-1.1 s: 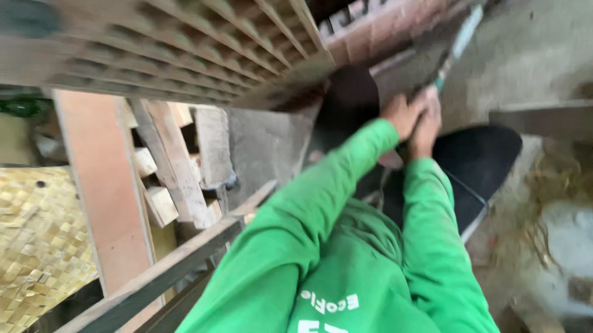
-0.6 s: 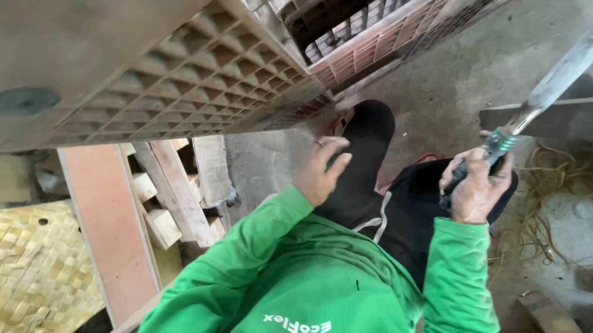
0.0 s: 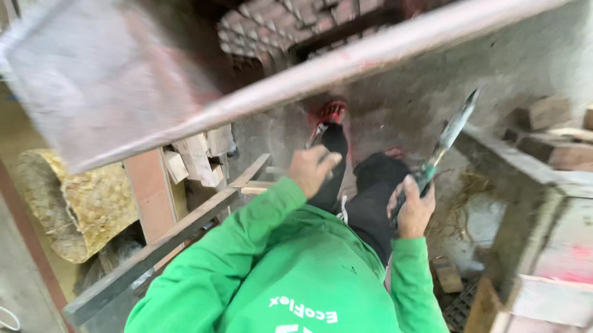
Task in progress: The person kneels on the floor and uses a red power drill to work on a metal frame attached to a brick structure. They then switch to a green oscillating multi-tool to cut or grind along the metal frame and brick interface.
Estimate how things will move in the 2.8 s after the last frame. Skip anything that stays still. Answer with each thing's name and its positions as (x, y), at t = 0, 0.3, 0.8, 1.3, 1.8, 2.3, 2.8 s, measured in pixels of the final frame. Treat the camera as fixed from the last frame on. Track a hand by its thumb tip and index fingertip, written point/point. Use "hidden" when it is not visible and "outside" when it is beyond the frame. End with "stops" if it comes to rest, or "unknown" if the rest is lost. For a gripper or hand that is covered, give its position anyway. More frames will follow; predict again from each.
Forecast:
large soldering iron with green and black handle: (435, 157) (420, 178) (430, 196) (436, 157) (467, 187) (558, 312) outside
left hand: (338, 156)/(331, 161) (341, 171)/(334, 170) (356, 130)/(351, 94) (370, 125)/(363, 86) (368, 118)/(365, 83) outside (569, 305)/(539, 277)
right hand: (409, 178)/(414, 175) (394, 201)/(400, 202) (391, 220)/(404, 209) (400, 193)/(411, 179) (426, 212)/(438, 200) (512, 305)/(519, 300) (458, 326)/(459, 327)

